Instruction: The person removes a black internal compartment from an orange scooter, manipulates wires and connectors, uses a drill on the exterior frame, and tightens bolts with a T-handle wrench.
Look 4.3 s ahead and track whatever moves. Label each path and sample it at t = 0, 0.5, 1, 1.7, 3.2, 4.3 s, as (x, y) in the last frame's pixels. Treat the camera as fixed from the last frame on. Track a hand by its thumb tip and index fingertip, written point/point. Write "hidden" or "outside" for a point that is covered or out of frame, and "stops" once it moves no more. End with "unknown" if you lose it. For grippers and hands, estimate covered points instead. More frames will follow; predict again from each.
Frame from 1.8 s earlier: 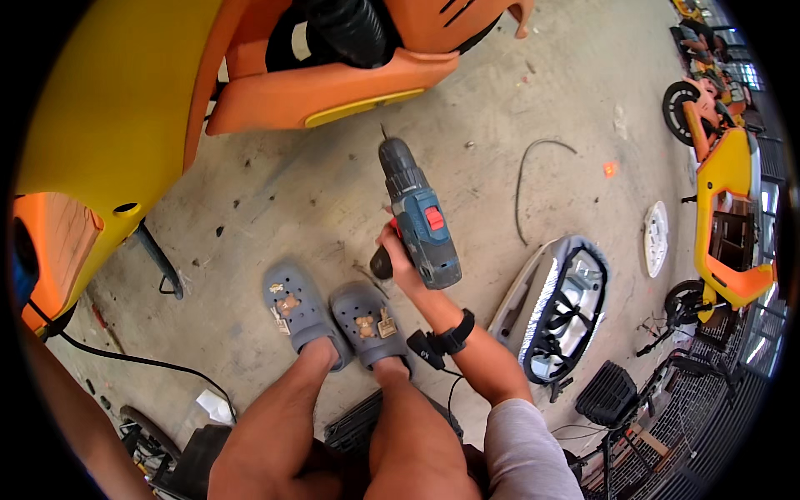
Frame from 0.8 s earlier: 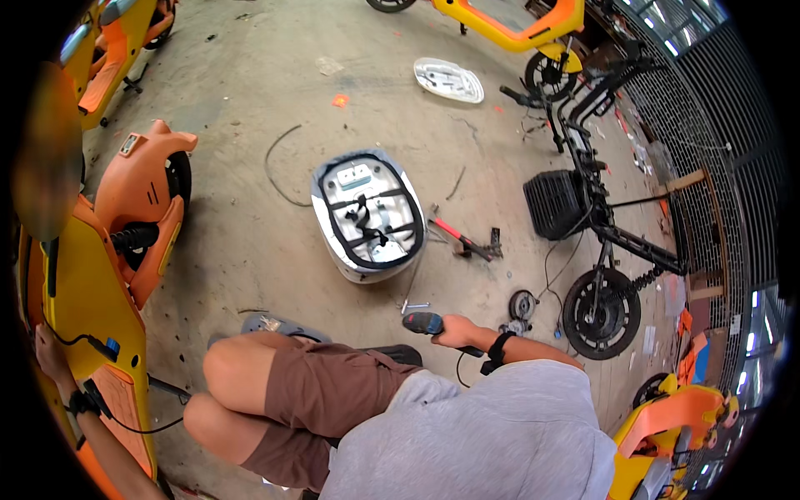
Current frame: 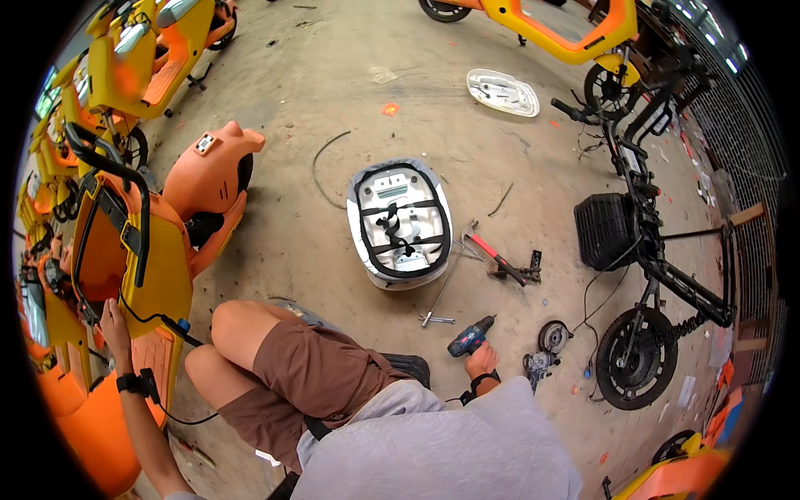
blue-grey cordless drill: (470, 337) (432, 340) (345, 397) stops
steel T-handle wrench: (442, 289) (442, 289) hidden hidden (79, 186) (83, 166)
left hand: (109, 299)/(116, 308) (113, 299)/(118, 301) (130, 301)/(130, 302) (127, 292)/(133, 301) (129, 290)/(136, 298) (127, 294)/(135, 307)
right hand: (470, 358)/(483, 345) (478, 337)/(481, 336) (450, 300)/(457, 301) (484, 271)/(485, 274) unknown

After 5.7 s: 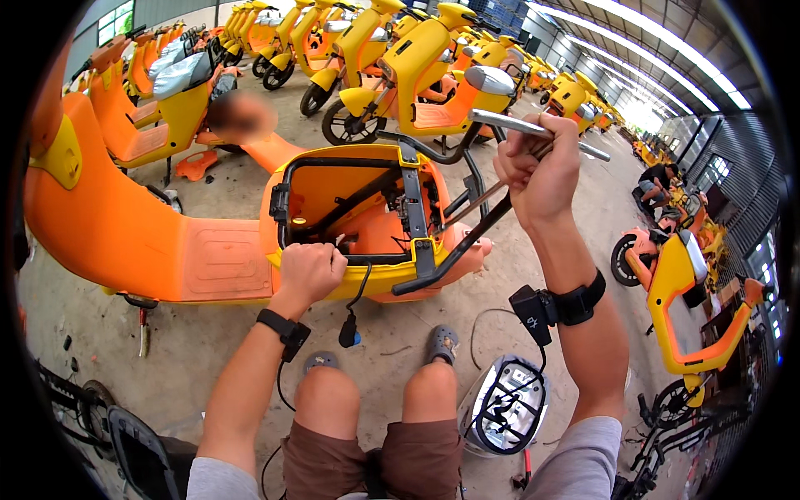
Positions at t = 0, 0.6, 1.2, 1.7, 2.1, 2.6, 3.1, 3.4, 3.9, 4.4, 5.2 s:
steel T-handle wrench: (499, 186) (502, 192) (498, 203) (499, 197) (493, 193) (507, 188) (496, 194) (499, 169) (491, 169) (496, 190) (497, 200)
left hand: (337, 251)/(328, 262) (339, 251)/(329, 262) (339, 250)/(329, 262) (339, 249)/(329, 261) (339, 248)/(328, 261) (340, 221)/(342, 209) (570, 159)/(564, 125) (564, 135)/(563, 116) (542, 134)/(532, 136) (562, 133)/(539, 148) (593, 131)/(568, 111)
right hand: (547, 115)/(518, 151) (555, 121)/(528, 154) (548, 124)/(521, 162) (560, 117)/(536, 152) (547, 111)/(523, 151) (554, 115)/(532, 146) (539, 103)/(514, 121) (556, 115)/(523, 113) (530, 86)/(514, 102) (565, 112)/(536, 115) (504, 123)/(505, 125)

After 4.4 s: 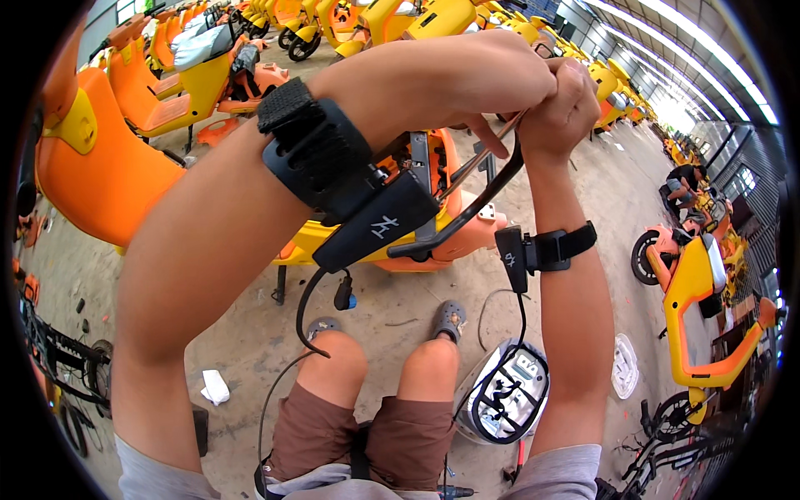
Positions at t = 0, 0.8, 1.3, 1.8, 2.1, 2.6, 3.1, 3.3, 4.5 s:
steel T-handle wrench: (490, 146) (485, 153) (488, 158) (484, 162) (495, 162) (501, 154) (489, 159) (480, 155) hidden
left hand: (559, 83)/(539, 104) (591, 76)/(568, 62) (597, 128)/(589, 111) (599, 138)/(599, 117) (608, 133)/(599, 105) (597, 75)/(563, 108) (563, 94)/(503, 144) (540, 89)/(510, 126) (581, 114)/(527, 139)
right hand: (566, 65)/(537, 70) (492, 70)/(496, 74) (523, 79)/(519, 77) (544, 90)/(540, 80) (530, 85)/(522, 89) (520, 83)/(513, 95) (541, 59)/(534, 70) (531, 51)/(530, 91) (542, 45)/(544, 85)

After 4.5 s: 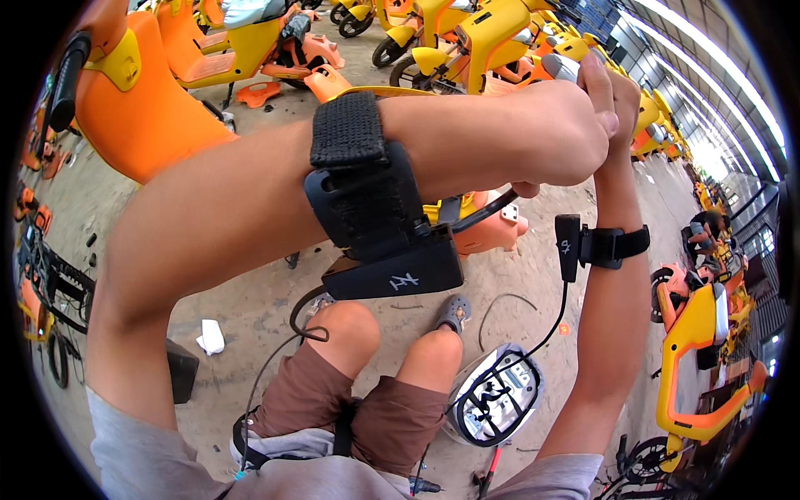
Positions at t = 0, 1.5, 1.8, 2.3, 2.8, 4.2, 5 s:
steel T-handle wrench: hidden (486, 131) (458, 110) (497, 133) (506, 130) (533, 129) (516, 120)
left hand: (611, 125)/(558, 141) (368, 161)/(351, 173) (363, 159)/(350, 175) stops
right hand: (585, 58)/(582, 96) (490, 74)/(514, 79) (447, 45)/(466, 45) (520, 60)/(534, 68) (535, 48)/(534, 77) (572, 110)/(550, 81) (559, 64)/(542, 55)

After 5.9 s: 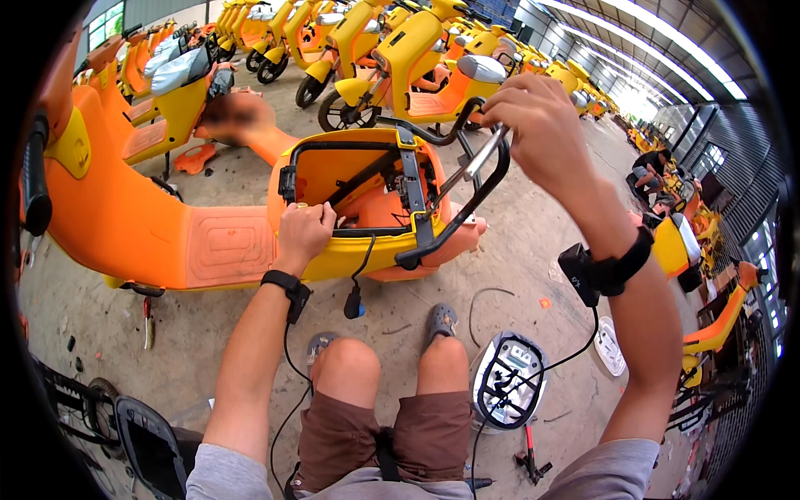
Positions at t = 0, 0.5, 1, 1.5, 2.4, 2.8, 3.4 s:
steel T-handle wrench: (470, 166) (477, 167) (464, 161) (481, 143) (470, 152) (473, 142) (486, 180)
left hand: (329, 205)/(321, 221) (327, 206)/(319, 221) (430, 210)/(428, 197) (431, 212)/(431, 202) (430, 218)/(429, 205) (426, 228)/(431, 200) (317, 216)/(319, 207)
right hand: (516, 120)/(491, 107) (497, 139)/(499, 98) (502, 114)/(497, 102) (449, 203)/(462, 185) (440, 191)/(450, 174) (444, 185)/(447, 169) (552, 112)/(524, 107)

